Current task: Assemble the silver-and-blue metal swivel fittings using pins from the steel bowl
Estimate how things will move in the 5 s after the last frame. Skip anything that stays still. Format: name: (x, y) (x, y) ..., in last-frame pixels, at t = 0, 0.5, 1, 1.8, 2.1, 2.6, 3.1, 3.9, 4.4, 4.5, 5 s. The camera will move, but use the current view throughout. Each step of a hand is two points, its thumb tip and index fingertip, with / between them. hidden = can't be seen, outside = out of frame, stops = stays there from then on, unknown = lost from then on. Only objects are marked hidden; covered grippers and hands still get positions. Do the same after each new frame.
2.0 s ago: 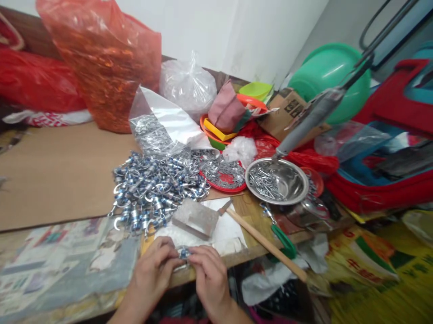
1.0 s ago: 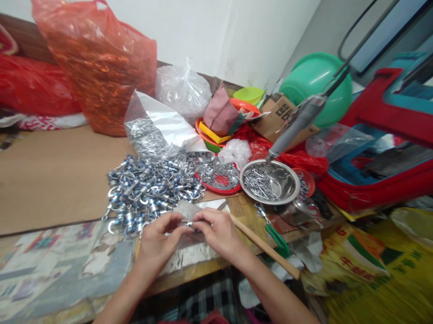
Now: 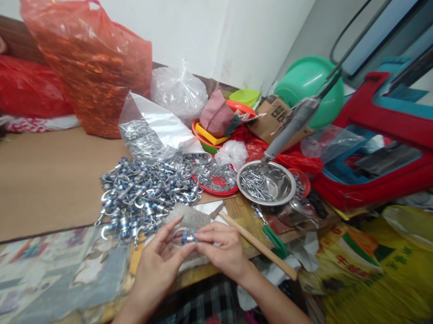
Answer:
wooden-handled hammer: (250, 238) (250, 238) (250, 238) (250, 238) (249, 236) (239, 237) (247, 232) stops
left hand: (192, 241)/(182, 218) (193, 238)/(171, 216) (189, 240)/(168, 215) (190, 240)/(170, 216) (191, 239)/(170, 215) (191, 239)/(169, 215) (188, 235)/(189, 238) (186, 240)/(185, 231) (186, 243)/(185, 224) (186, 246)/(189, 232) (185, 238)/(187, 236)
right hand: (194, 246)/(190, 242) (218, 185)/(212, 183) (204, 219)/(192, 222) (221, 224)/(208, 217) (236, 227)/(233, 221) (229, 240)/(210, 224) (226, 206)/(222, 204) (210, 185)/(209, 184) (192, 238)/(193, 237) (192, 240)/(192, 241) (206, 249)/(189, 246)

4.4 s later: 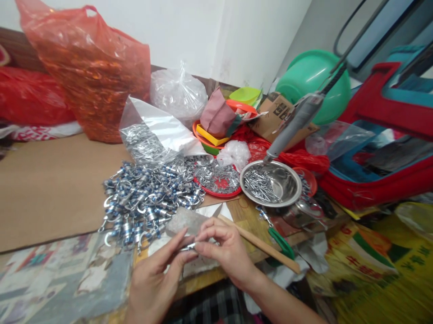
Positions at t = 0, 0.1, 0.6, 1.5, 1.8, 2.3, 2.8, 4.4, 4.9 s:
silver-and-blue swivel hook fitting: (190, 246) (191, 248) (193, 247) (190, 243) (190, 240) (186, 240) (186, 240) hidden outside
left hand: (188, 250)/(187, 229) (188, 253)/(192, 239) (187, 245)/(189, 242) (195, 242)/(176, 222) (191, 243)/(173, 221) stops
right hand: (194, 245)/(195, 244) (194, 247)/(194, 248) (209, 257)/(191, 254) (219, 183)/(217, 174) (208, 204)/(206, 205) (194, 233)/(187, 239) (198, 251)/(188, 251) (232, 218)/(227, 210) (202, 169)/(203, 164)

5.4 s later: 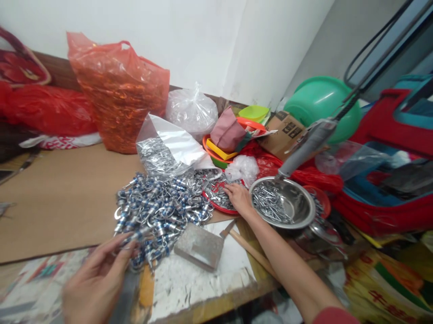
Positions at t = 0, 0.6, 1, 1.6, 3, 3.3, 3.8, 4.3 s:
silver-and-blue swivel hook fitting: (133, 239) (198, 250) (198, 254) (204, 267) stops
left hand: (148, 244)/(142, 236) (192, 255)/(194, 248) (197, 258)/(200, 248) (200, 259)/(200, 255) (206, 265)/(200, 258) (204, 265)/(197, 257) (201, 265)/(193, 259) (201, 265)/(192, 257)
right hand: (225, 190)/(223, 190) (207, 235)/(199, 228) (203, 253)/(199, 253) (218, 282)/(205, 277) (220, 196)/(220, 191) (229, 192)/(227, 191) (207, 253)/(197, 258) (220, 260)/(204, 254)

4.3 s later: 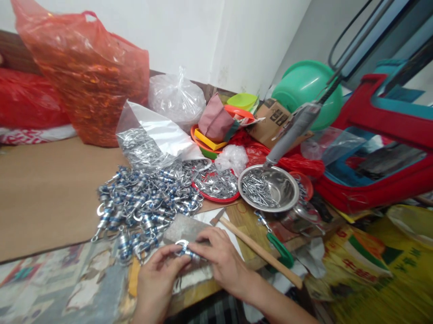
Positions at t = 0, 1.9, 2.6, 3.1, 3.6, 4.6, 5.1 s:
silver-and-blue swivel hook fitting: (190, 253) (190, 250) (188, 244) (193, 249) (189, 253) (193, 254) (190, 255)
left hand: (189, 253)/(180, 247) (183, 253)/(183, 249) (187, 247)/(192, 241) (187, 249)/(188, 250) (189, 257)/(184, 240) (194, 254)/(178, 225) (195, 255)/(178, 225)
right hand: (208, 247)/(192, 242) (219, 184)/(216, 186) (196, 240)/(188, 245) (207, 259)/(194, 256) (196, 264)/(191, 257) (210, 211)/(206, 210) (183, 247)/(183, 245)

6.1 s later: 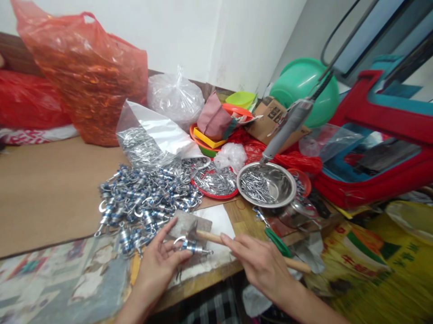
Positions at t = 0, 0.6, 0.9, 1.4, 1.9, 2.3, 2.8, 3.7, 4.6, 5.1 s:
wooden-handled hammer: (240, 246) (246, 234) (251, 243) stops
silver-and-blue swivel hook fitting: (191, 247) (199, 260) (196, 258) (195, 247) (195, 249) (199, 250) (196, 256) (194, 249) (190, 245) (186, 245)
left hand: (194, 247)/(176, 218) (194, 253)/(195, 254) (188, 250)/(191, 244) (189, 244)/(178, 219) (193, 250)/(195, 241) (195, 251)/(196, 250) (193, 253)/(195, 259) (193, 245)/(174, 224) (191, 245)/(170, 223) (190, 245)/(171, 222)
right hand: (242, 251)/(222, 235) (232, 218)/(227, 214) (209, 183)/(209, 179) (202, 217)/(196, 217) (206, 244)/(194, 249) (213, 260)/(199, 258) (206, 259)/(193, 258) (203, 183)/(204, 180) (192, 234)/(189, 238) (193, 255)/(194, 256)

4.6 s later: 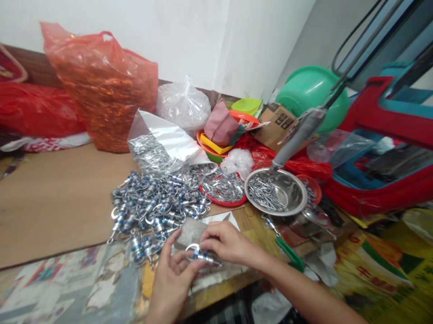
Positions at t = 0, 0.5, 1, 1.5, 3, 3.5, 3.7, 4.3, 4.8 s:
wooden-handled hammer: (270, 256) (270, 256) (259, 250) (263, 255) (262, 248) stops
silver-and-blue swivel hook fitting: (201, 255) (197, 254) (203, 256) (202, 256) (19, 292) stops
left hand: (204, 255)/(180, 231) (203, 255)/(181, 230) (206, 257)/(204, 250) (203, 256)/(178, 230) unknown
right hand: (203, 243)/(200, 248) (206, 265)/(207, 267) (232, 238)/(225, 225) (243, 254)/(230, 232) (216, 186)/(215, 189) (199, 227)/(198, 228) (195, 231)/(194, 234) (196, 248)/(195, 241) (207, 262)/(196, 259)

